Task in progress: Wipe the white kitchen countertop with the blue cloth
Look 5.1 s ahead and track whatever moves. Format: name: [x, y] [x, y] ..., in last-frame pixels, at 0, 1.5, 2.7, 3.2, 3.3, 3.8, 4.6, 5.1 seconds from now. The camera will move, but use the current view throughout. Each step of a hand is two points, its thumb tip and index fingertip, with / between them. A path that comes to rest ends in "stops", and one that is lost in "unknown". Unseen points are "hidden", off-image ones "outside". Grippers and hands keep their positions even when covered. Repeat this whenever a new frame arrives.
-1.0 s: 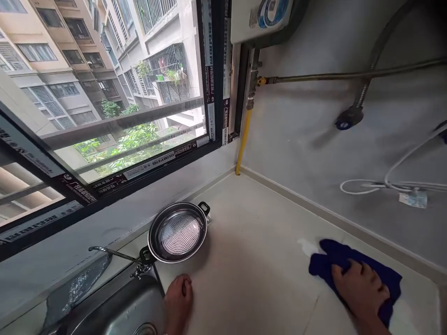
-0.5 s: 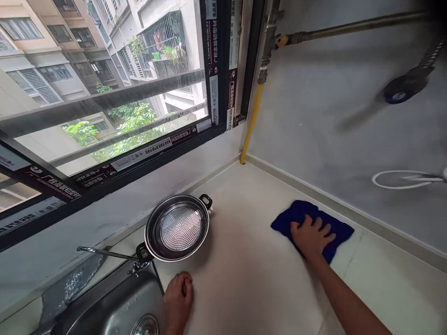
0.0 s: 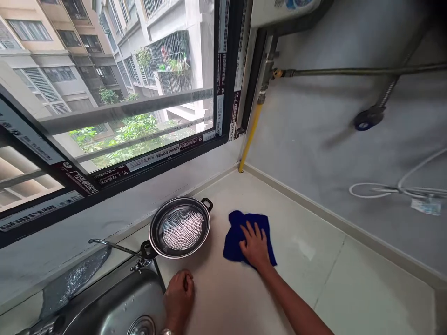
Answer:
blue cloth: [249, 238] [233, 298] [226, 228] [249, 229] [260, 233] [331, 281] outside outside
left hand: [187, 277]/[191, 279] [185, 287]/[190, 283] [187, 282]/[190, 280] [187, 280]/[190, 278] [187, 280]/[190, 278] [186, 280]/[189, 277] [188, 280]/[190, 273] [188, 286]/[190, 275]
right hand: [245, 241]/[242, 226] [232, 321]/[219, 295] [218, 230]/[214, 218] [244, 228]/[243, 216] [255, 231]/[255, 219] [322, 277]/[327, 263] outside outside

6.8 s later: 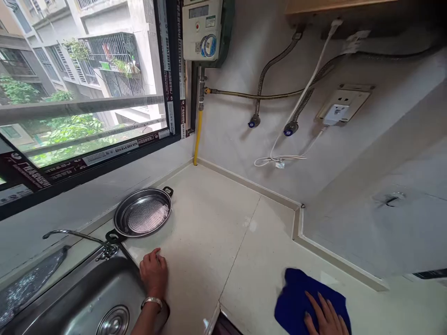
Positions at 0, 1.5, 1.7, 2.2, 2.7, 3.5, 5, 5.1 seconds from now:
blue cloth: [312, 305] [273, 211] [265, 207] [226, 199] [204, 222] [200, 273] [192, 264] [190, 258]
right hand: [304, 314]/[306, 292] [264, 207]/[270, 202] [256, 202]/[263, 199] [219, 199]/[222, 191] [197, 225]/[199, 212] [199, 287]/[190, 265] [183, 274]/[177, 255] [183, 264]/[177, 247]

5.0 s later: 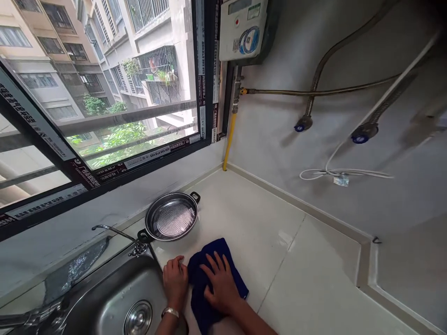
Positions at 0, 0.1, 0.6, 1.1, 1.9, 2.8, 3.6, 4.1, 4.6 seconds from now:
blue cloth: [215, 281] [214, 273] [234, 222] [291, 226] [310, 284] [227, 291] [236, 223] [268, 212] [308, 235]
right hand: [205, 290]/[200, 266] [205, 278]/[201, 257] [228, 223]/[227, 212] [284, 221]/[286, 213] [299, 277]/[307, 265] [213, 303]/[216, 272] [230, 224]/[230, 212] [263, 212]/[263, 203] [302, 230]/[306, 222]

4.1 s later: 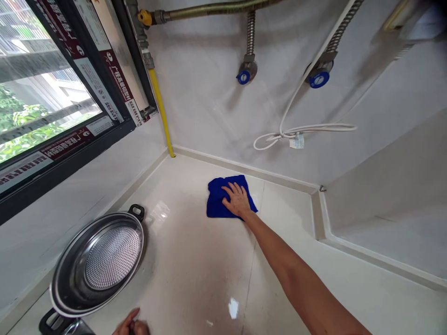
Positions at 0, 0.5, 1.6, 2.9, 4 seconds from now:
blue cloth: [230, 196] [269, 207] outside [263, 211] [174, 231]
right hand: [224, 199]/[223, 188] [264, 204]/[265, 194] outside/[284, 313] [250, 206]/[258, 198] [168, 237]/[161, 224]

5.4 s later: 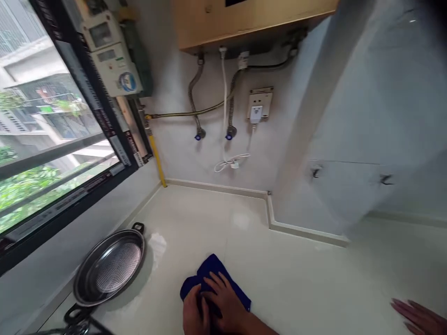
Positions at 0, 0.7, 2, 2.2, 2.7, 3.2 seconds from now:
blue cloth: [214, 290] [213, 266] [217, 215] [216, 212] [236, 208] [255, 230]
left hand: [198, 301]/[197, 288] [218, 270]/[216, 253] [225, 215]/[221, 206] [224, 211]/[219, 203] [243, 208]/[241, 200] [262, 233]/[266, 223]
right hand: [215, 319]/[200, 296] [259, 285]/[253, 287] [306, 278]/[301, 267] [381, 277]/[351, 269] [416, 298]/[382, 281] [416, 300]/[389, 284]

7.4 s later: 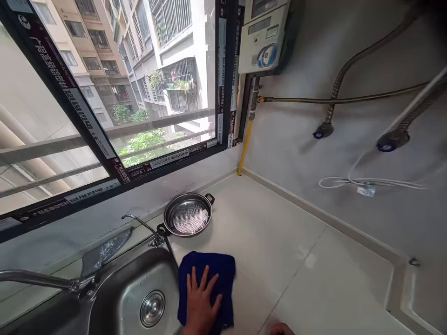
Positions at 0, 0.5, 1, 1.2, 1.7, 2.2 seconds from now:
blue cloth: [206, 288] [188, 259] [196, 276] [203, 298] [237, 305] [249, 293]
left hand: [214, 294]/[217, 274] [198, 258]/[193, 244] [205, 280]/[200, 260] [214, 303]/[212, 278] outside/[261, 306] [266, 317]/[271, 291]

